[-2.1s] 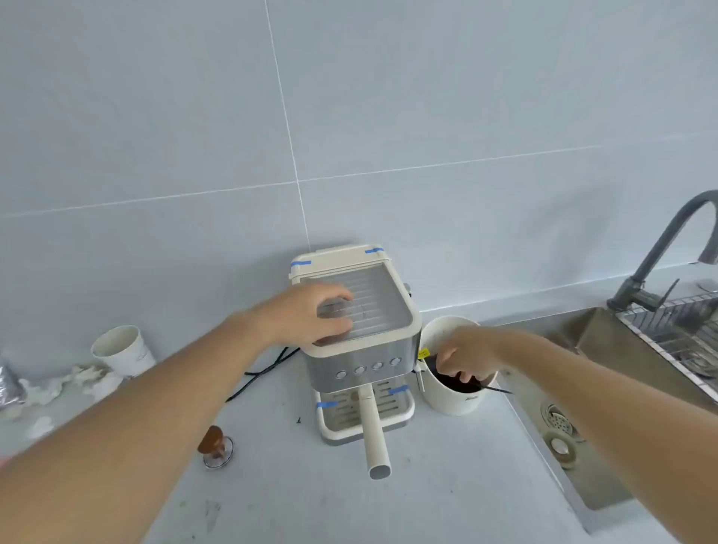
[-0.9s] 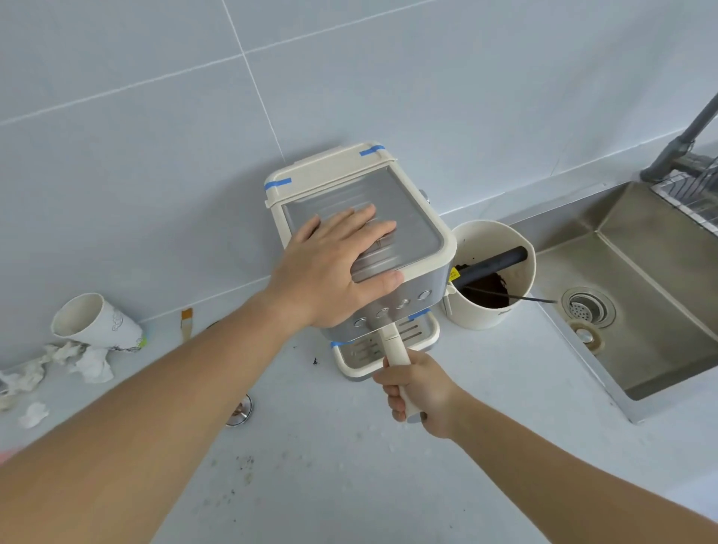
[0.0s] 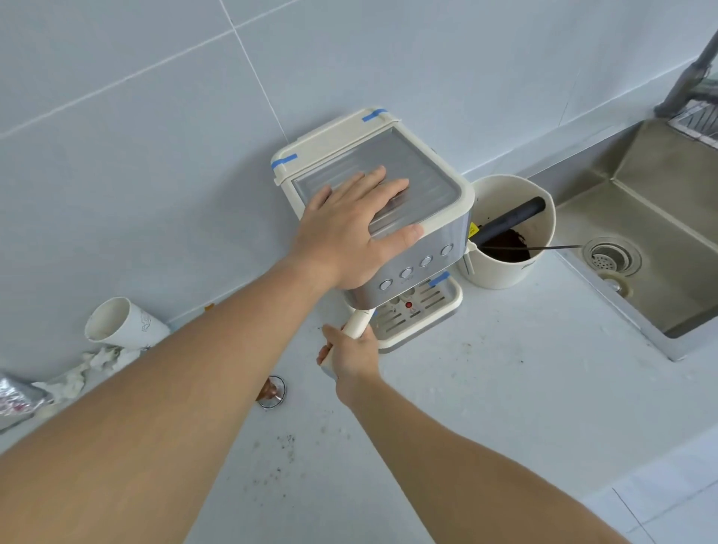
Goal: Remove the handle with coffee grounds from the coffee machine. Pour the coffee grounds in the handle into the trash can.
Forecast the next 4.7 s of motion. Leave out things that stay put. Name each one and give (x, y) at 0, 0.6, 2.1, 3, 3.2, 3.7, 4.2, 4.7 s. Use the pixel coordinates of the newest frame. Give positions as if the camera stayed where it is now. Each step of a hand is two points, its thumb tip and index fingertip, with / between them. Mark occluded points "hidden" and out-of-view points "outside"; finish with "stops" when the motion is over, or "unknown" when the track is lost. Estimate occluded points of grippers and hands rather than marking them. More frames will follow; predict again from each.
cream-handled metal portafilter: (357, 324) (392, 366) (583, 213) (532, 213) (529, 217) (532, 213) (530, 216) (561, 193)
left hand: (414, 225)/(405, 179) (414, 225)/(403, 178) (418, 179)/(391, 171) (417, 179)/(386, 166) stops
right hand: (324, 334)/(338, 331) (357, 395)/(373, 396) (555, 273)/(549, 242) (539, 259)/(531, 233) (538, 259)/(531, 241) (536, 260)/(533, 238) (530, 260)/(534, 246) (560, 224)/(534, 225)

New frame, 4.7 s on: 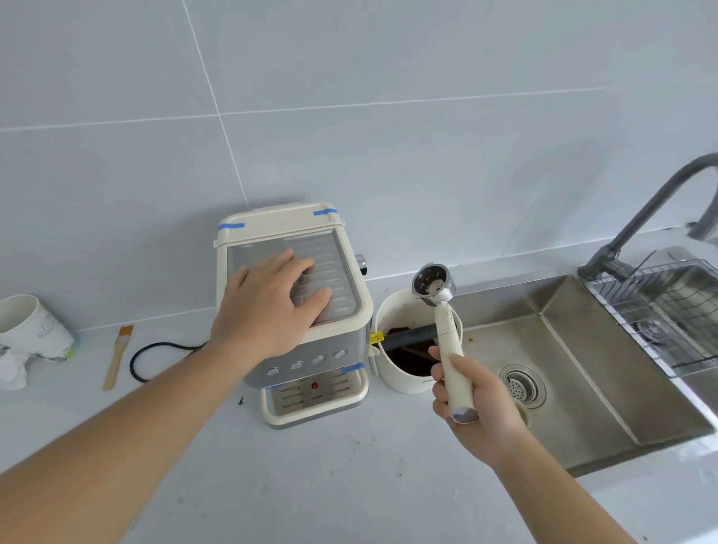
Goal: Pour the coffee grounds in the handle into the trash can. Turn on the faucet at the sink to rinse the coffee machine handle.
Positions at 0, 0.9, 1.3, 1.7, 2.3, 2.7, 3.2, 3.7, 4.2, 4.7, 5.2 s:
cream-handled metal portafilter: (447, 334) (575, 300) (634, 310) (649, 315) (635, 315) (638, 323) (649, 327) (657, 326) (663, 321) (643, 329) (648, 322)
left hand: (325, 286)/(312, 260) (431, 281)/(427, 269) (601, 299)/(604, 313) (639, 301)/(649, 314) (633, 300)/(641, 313) (636, 311)/(645, 319) (649, 312)/(651, 325) (656, 312)/(665, 322) (665, 307)/(672, 316) (647, 316)/(651, 329) (651, 312)/(657, 316)
right hand: (444, 359)/(426, 352) (604, 332)/(538, 329) (653, 340)/(618, 343) (678, 342)/(640, 347) (682, 280)/(672, 280) (660, 245)/(653, 246) (660, 255)/(653, 259) stops

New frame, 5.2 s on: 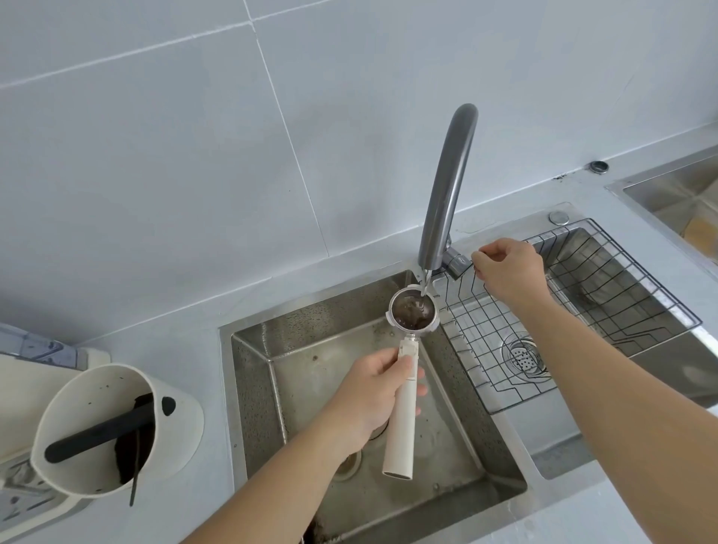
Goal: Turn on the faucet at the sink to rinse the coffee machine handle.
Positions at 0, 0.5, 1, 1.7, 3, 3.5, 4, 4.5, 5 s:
cream-handled metal portafilter: (406, 376) (420, 370) (413, 373) (381, 373) (409, 370) (390, 366) (405, 363) (390, 374) (378, 374)
left hand: (412, 359)/(423, 363) (426, 349)/(440, 356) (421, 354)/(438, 369) (388, 359)/(397, 369) (417, 346)/(428, 360) (398, 348)/(409, 355) (412, 341)/(426, 350) (404, 358)/(412, 359) (391, 355)/(400, 350)

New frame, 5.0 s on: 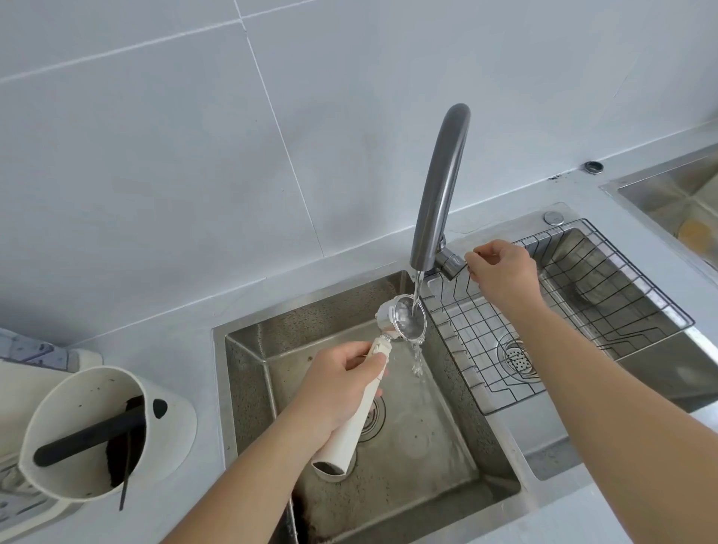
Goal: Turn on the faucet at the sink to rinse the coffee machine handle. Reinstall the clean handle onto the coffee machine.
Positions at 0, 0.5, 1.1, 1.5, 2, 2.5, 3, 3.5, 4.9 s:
cream-handled metal portafilter: (371, 376) (340, 355) (323, 353) (317, 368) (336, 406) (304, 432) (253, 476) outside outside
left hand: (384, 357)/(394, 351) (354, 355)/(358, 334) (336, 359)/(336, 332) (331, 367)/(333, 345) (341, 387)/(351, 379) (309, 408)/(320, 400) (258, 450)/(276, 440) (137, 534)/(159, 527) outside
right hand: (471, 251)/(471, 257) (466, 251)/(472, 259) (456, 243)/(460, 254) (457, 243)/(461, 252) (457, 244)/(462, 253) (457, 245)/(461, 251) (389, 367)/(380, 373) outside outside

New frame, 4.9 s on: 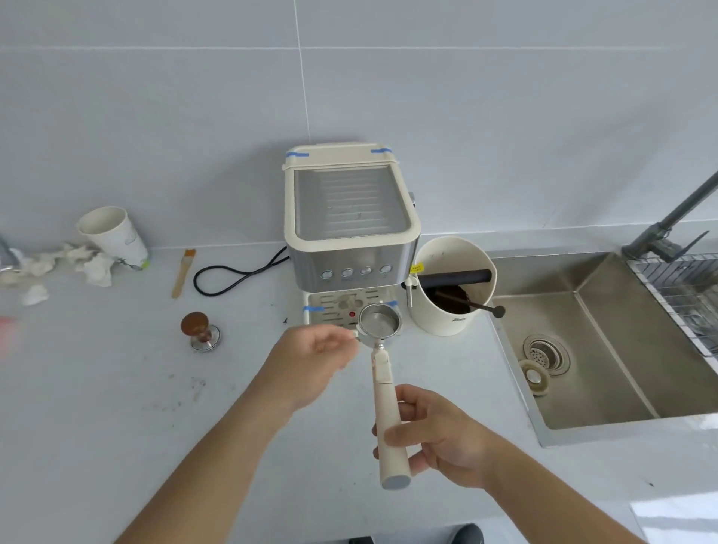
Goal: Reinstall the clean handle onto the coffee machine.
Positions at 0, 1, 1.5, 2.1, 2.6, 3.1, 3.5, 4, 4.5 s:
cream-handled metal portafilter: (384, 387) (356, 345) (346, 320) (312, 311) (304, 307) (305, 307) (334, 313) (354, 314) (353, 314)
left hand: (362, 342)/(362, 342) (378, 219)/(375, 192) stops
right hand: (387, 445)/(375, 415) (348, 379)/(343, 358) (333, 351)/(328, 325) (285, 327)/(299, 310) (275, 317)/(296, 302) (279, 319)/(296, 299) (309, 328)/(319, 316) (337, 347)/(335, 321) (340, 334)/(338, 325)

